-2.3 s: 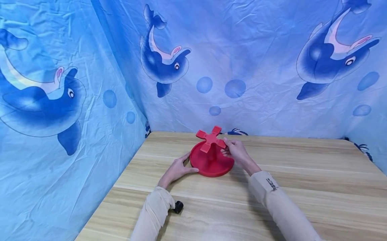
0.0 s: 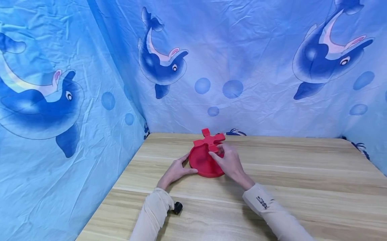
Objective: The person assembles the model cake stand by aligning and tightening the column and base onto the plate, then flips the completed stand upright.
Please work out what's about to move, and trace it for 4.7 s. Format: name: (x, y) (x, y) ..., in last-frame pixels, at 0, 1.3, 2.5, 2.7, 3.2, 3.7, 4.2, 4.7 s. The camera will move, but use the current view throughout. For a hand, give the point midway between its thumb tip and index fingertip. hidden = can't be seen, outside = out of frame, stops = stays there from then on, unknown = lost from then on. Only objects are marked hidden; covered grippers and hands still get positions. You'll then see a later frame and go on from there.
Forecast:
right hand: (210, 152) (219, 141) (221, 142) (221, 140) (221, 140) (219, 144) (217, 148) (221, 141)

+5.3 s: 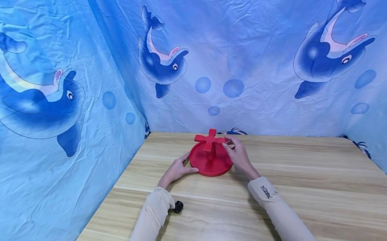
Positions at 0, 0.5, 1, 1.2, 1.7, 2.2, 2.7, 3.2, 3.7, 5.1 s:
right hand: (221, 142) (217, 147) (222, 144) (223, 141) (220, 142) (220, 143) (217, 149) (222, 143) stops

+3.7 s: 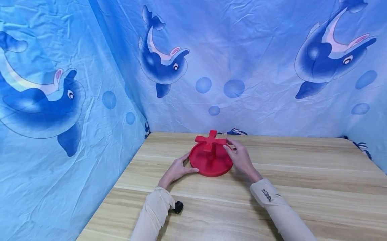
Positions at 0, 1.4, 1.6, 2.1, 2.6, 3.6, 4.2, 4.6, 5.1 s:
right hand: (222, 143) (223, 144) (222, 142) (221, 142) (221, 143) (219, 147) (219, 147) (225, 150) (228, 160)

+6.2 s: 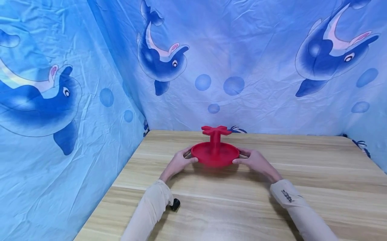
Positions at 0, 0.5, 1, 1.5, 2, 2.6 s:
red cross-shaped stand base: (216, 130) (225, 125) hidden hidden hidden (232, 169)
round red plate with column: (215, 154) (226, 146) (230, 148) (232, 149) stops
left hand: (193, 153) (202, 143) (204, 141) stops
right hand: (232, 155) (245, 144) (250, 143) (254, 144) stops

